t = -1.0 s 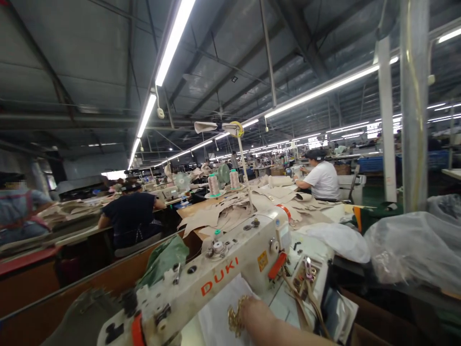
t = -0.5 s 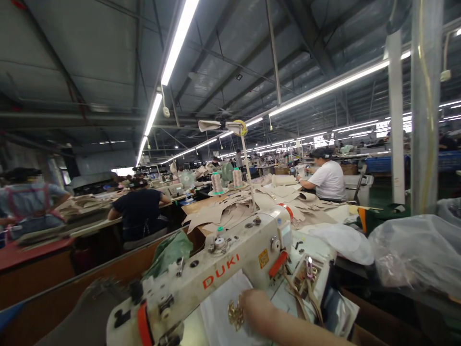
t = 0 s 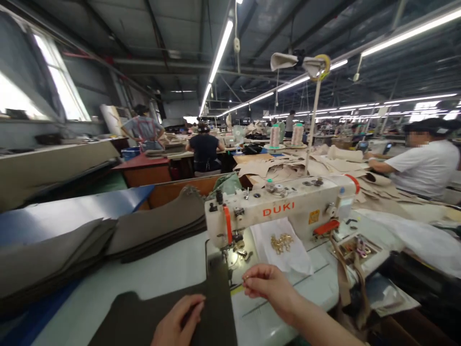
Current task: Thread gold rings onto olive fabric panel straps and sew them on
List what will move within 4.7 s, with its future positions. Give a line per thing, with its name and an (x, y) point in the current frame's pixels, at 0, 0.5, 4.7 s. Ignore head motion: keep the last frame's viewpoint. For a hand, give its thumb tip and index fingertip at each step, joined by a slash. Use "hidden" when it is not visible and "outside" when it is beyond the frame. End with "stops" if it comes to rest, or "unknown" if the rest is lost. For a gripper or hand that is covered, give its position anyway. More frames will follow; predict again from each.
gold ring: (244, 280) (226, 291) (218, 306)
left hand: (202, 305)/(204, 302) (213, 311)/(217, 314) (218, 311)/(220, 319)
right hand: (243, 279)/(241, 280) (229, 294)/(224, 292) (220, 310)/(219, 313)

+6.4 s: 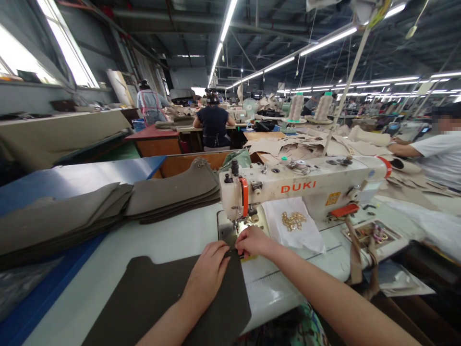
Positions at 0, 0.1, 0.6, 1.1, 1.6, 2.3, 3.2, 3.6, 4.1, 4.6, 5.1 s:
olive fabric panel: (169, 300) (169, 300) (175, 295) (177, 293) (180, 290) (179, 286) (182, 283) (183, 283) (190, 262) (193, 250) (192, 255)
left hand: (227, 255)/(231, 251) (229, 252)/(234, 253) (232, 248)/(235, 255) (232, 248)/(235, 255) (233, 247)/(236, 255) (231, 248)/(235, 255) (233, 246)/(236, 253) (233, 247)/(236, 254) (235, 234)/(238, 241) (235, 229)/(238, 234) (234, 228)/(238, 233)
right hand: (238, 250)/(236, 252) (237, 250)/(237, 252) (238, 249)/(237, 253) (243, 252)/(241, 256) (246, 263)/(244, 261) (237, 274)/(236, 272) (238, 272)/(236, 270) (238, 263)/(234, 259) (240, 249)/(239, 248) (241, 244)/(239, 243) (240, 244)/(238, 242)

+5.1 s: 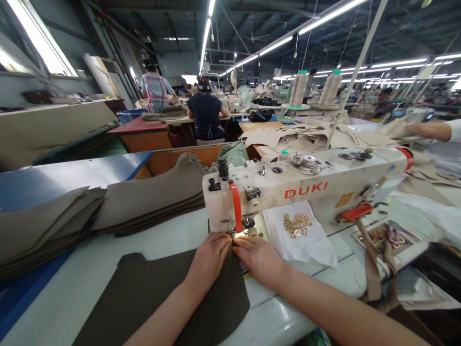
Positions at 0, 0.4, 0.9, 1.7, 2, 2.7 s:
left hand: (228, 240)/(233, 245) (227, 239)/(233, 243) (226, 244)/(233, 242) (223, 253)/(232, 244) stops

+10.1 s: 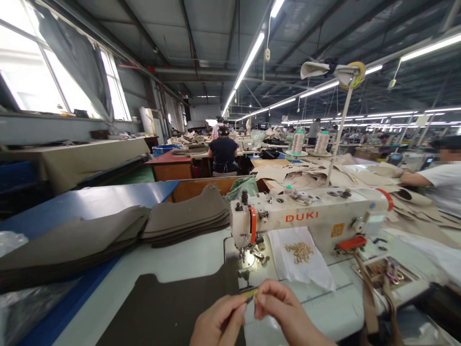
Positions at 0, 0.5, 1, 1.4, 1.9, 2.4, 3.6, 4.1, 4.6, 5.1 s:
olive fabric panel: (173, 309) (173, 309) (173, 309) (173, 309) (173, 309) (173, 309) (173, 309) (173, 309) (176, 317) (178, 323)
gold ring: (255, 294) (250, 298) (243, 299) (241, 312) (238, 311) (236, 321) (237, 309) (237, 309) (237, 285) hidden
short olive fabric strap: hidden (244, 303) (240, 302) (239, 315) (233, 313) (239, 318) (241, 308) (242, 309) (242, 285) (238, 279)
right hand: (257, 297)/(260, 309) (251, 297)/(256, 310) (246, 303)/(246, 307) (241, 315)/(244, 313) (238, 308)/(243, 310) (233, 339)/(238, 321) (241, 311)/(244, 311) (244, 314)/(243, 323) (244, 289)/(245, 292) (238, 280)/(238, 285)

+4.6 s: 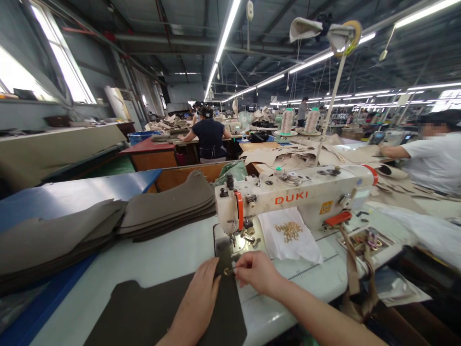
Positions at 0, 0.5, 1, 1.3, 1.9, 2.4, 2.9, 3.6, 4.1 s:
olive fabric panel: (162, 312) (164, 319) (172, 315) (170, 318) (172, 316) (173, 315) (174, 313) (173, 315) (170, 319)
short olive fabric strap: (233, 270) (227, 265) (231, 260) (231, 264) (231, 265) hidden hidden hidden hidden
left hand: (216, 276)/(222, 262) (220, 266)/(226, 270) (224, 265)/(229, 269) (224, 264)/(229, 269) (225, 265)/(230, 271) (225, 265)/(230, 269) (226, 265)/(230, 269) (227, 264)/(231, 271) (225, 267)/(232, 271)
right hand: (234, 274)/(236, 277) (229, 266)/(228, 271) (235, 259)/(231, 267) (237, 268)/(236, 272) (238, 273)/(235, 272) (239, 288)/(240, 286) (233, 287)/(233, 288) (235, 284)/(231, 280) (234, 283)/(230, 279)

